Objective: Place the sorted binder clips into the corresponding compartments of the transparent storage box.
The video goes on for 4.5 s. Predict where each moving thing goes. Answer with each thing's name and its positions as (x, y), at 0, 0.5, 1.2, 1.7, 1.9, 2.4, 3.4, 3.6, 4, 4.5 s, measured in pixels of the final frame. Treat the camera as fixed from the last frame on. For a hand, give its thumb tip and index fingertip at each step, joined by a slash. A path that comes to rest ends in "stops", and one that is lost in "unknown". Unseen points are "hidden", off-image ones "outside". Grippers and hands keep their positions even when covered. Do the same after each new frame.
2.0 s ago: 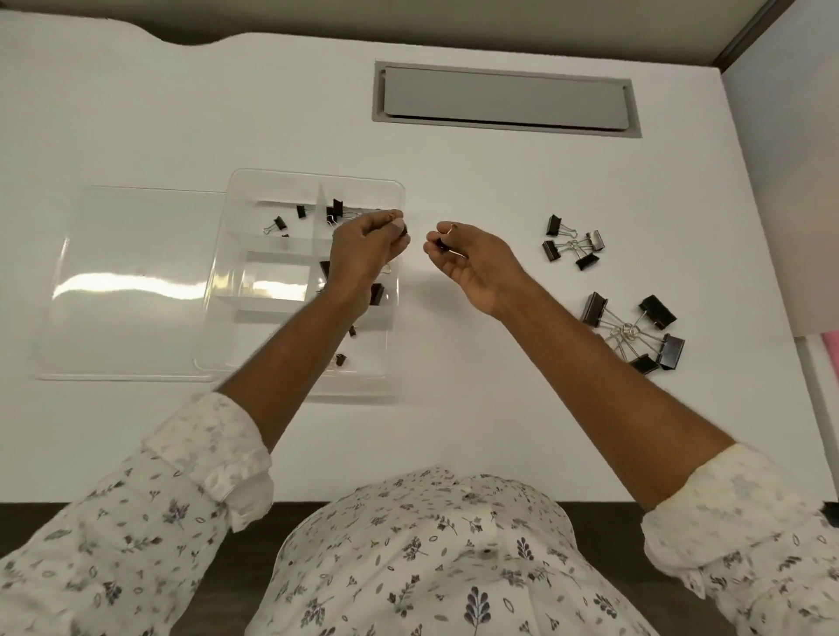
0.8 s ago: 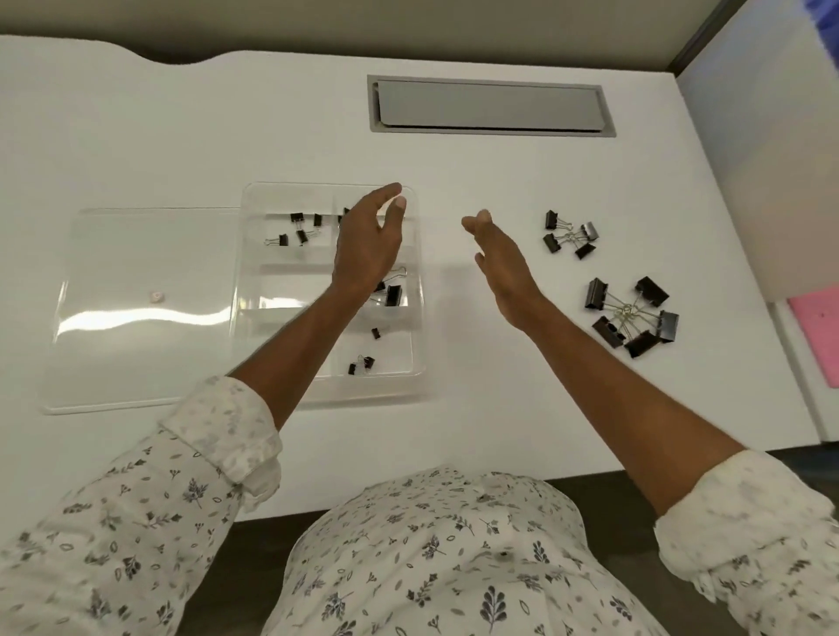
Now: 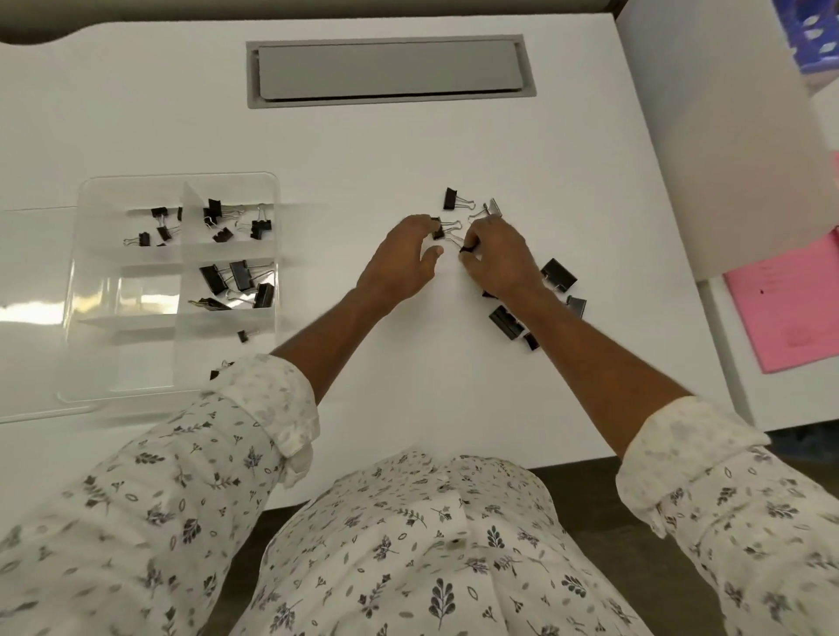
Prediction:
medium black binder clip: (438, 229) (423, 232) (230, 256) (140, 300) stops
medium black binder clip: (471, 245) (473, 227) (307, 242) (157, 288) stops
medium black binder clip: (451, 199) (451, 199) (451, 199) (451, 199) (451, 199) (451, 199) (457, 204) (457, 206) (424, 197) (360, 244)
medium shiny binder clip: (493, 208) (493, 208) (493, 208) (493, 208) (493, 208) (493, 208) (489, 213) (492, 214) (486, 207) (419, 239)
left hand: (434, 251)/(431, 228) (434, 234)/(431, 229) (210, 257)/(227, 252) (62, 274)/(92, 271) (81, 269)/(103, 254) (263, 246)/(272, 226) (454, 215)/(456, 191) (446, 216)/(455, 194) (427, 198)/(425, 215) (345, 247)/(355, 236)
right hand: (467, 256)/(471, 250) (480, 219)/(474, 216) (311, 247)/(291, 245) (136, 269)/(126, 257) (194, 265)/(159, 242) (368, 254)/(346, 228) (501, 233)/(487, 204) (498, 225)/(486, 205) (490, 209)/(484, 208) (428, 241)/(410, 237)

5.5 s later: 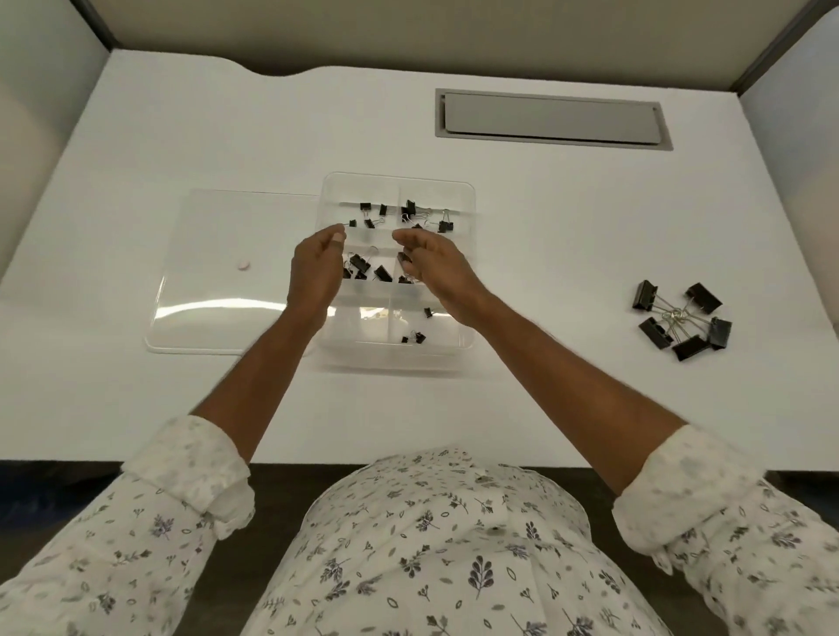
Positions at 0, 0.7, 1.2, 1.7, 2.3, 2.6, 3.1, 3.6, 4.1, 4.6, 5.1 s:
large black binder clip: (655, 333) (655, 333) (655, 333) (629, 356) (584, 332) (515, 319) (336, 317) (331, 323) stops
large black binder clip: (690, 348) (690, 348) (690, 348) (688, 376) (645, 341) (584, 326) (409, 305) (369, 329) stops
left hand: (343, 237)/(356, 229) (542, 305)/(549, 285) (649, 358)/(658, 328) (656, 373)/(642, 356) (597, 317)/(609, 316) (516, 306)/(526, 299) (357, 321)/(361, 301) (329, 327)/(337, 298) (424, 339)/(427, 305) (572, 346)/(578, 313) (662, 330)/(664, 297)
right hand: (419, 262)/(399, 239) (606, 333)/(603, 309) (693, 382)/(695, 351) (683, 386)/(696, 371) (678, 339)/(649, 335) (605, 320)/(583, 319) (413, 303)/(408, 296) (397, 312)/(385, 297) (489, 327)/(484, 308) (673, 346)/(673, 329) (720, 357)/(721, 331)

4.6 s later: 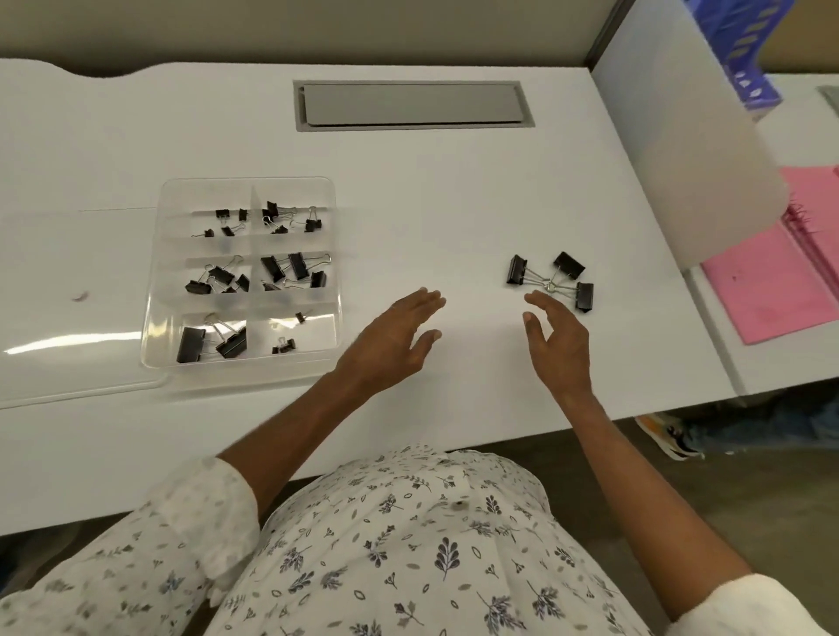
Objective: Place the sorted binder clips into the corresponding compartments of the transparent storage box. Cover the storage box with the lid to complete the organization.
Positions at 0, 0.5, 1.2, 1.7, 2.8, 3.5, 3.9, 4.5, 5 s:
large black binder clip: (516, 270) (521, 266) (493, 291) (470, 291) (201, 326) hidden hidden hidden hidden
large black binder clip: (583, 296) (585, 301) (565, 277) (555, 259) (290, 303) (234, 327) stops
large black binder clip: (569, 265) (569, 265) (562, 266) (561, 258) (280, 306) hidden hidden hidden hidden
left hand: (439, 330)/(442, 296) (530, 300)/(530, 269) (504, 299)/(508, 293) (496, 290)/(486, 284) (218, 341)/(188, 308) (138, 370)/(131, 335) (134, 398)/(114, 364) (66, 386)/(49, 355) (51, 386)/(26, 342)
right hand: (536, 315)/(535, 299) (588, 317)/(587, 293) (581, 289)/(550, 254) (564, 257)/(553, 262) (258, 321)/(272, 310) (208, 354)/(208, 321) (174, 398)/(175, 353) (227, 327)/(269, 283) (41, 389)/(70, 332)

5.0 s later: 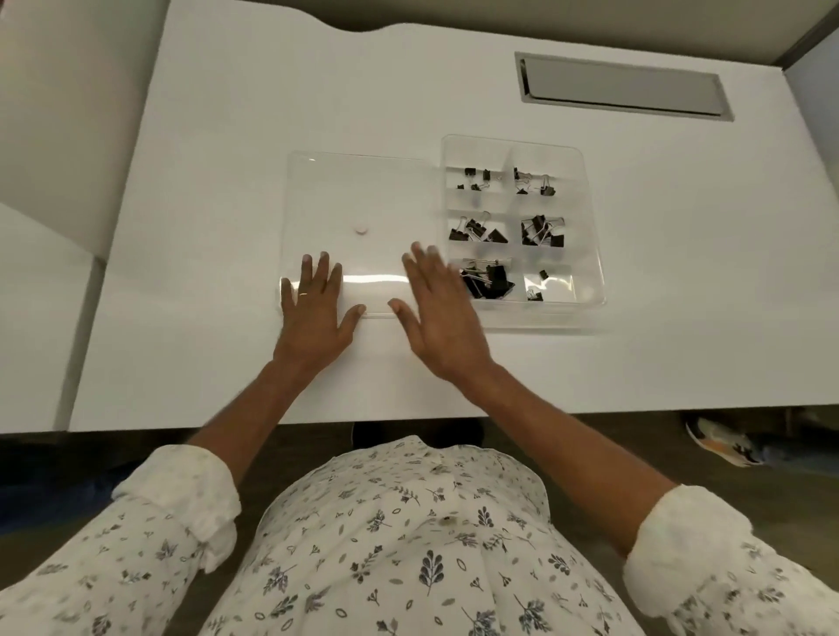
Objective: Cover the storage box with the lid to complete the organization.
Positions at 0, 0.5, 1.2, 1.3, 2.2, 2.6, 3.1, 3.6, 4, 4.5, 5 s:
transparent plastic lid: (362, 233) (355, 238) (468, 157) (515, 180) (510, 217) (502, 216) (497, 217) (495, 219) (510, 224) (505, 232) (494, 247)
left hand: (357, 305)/(331, 264) (337, 307)/(281, 255) (449, 309)/(429, 251) (462, 321)/(455, 262) (468, 280)/(462, 229) (446, 261)/(437, 228) (441, 260)/(430, 236) (444, 274)/(429, 248) (457, 271)/(444, 244) (502, 196)/(474, 165) (509, 186)/(476, 147)
right hand: (393, 303)/(409, 258) (368, 320)/(387, 277) (494, 226)/(541, 175) (532, 235)/(582, 207) (572, 302)/(607, 272) (578, 279)/(611, 246) (568, 265)/(600, 232) (584, 264)/(606, 233) (590, 279)/(606, 245) (571, 197)/(594, 162) (539, 182)/(563, 145)

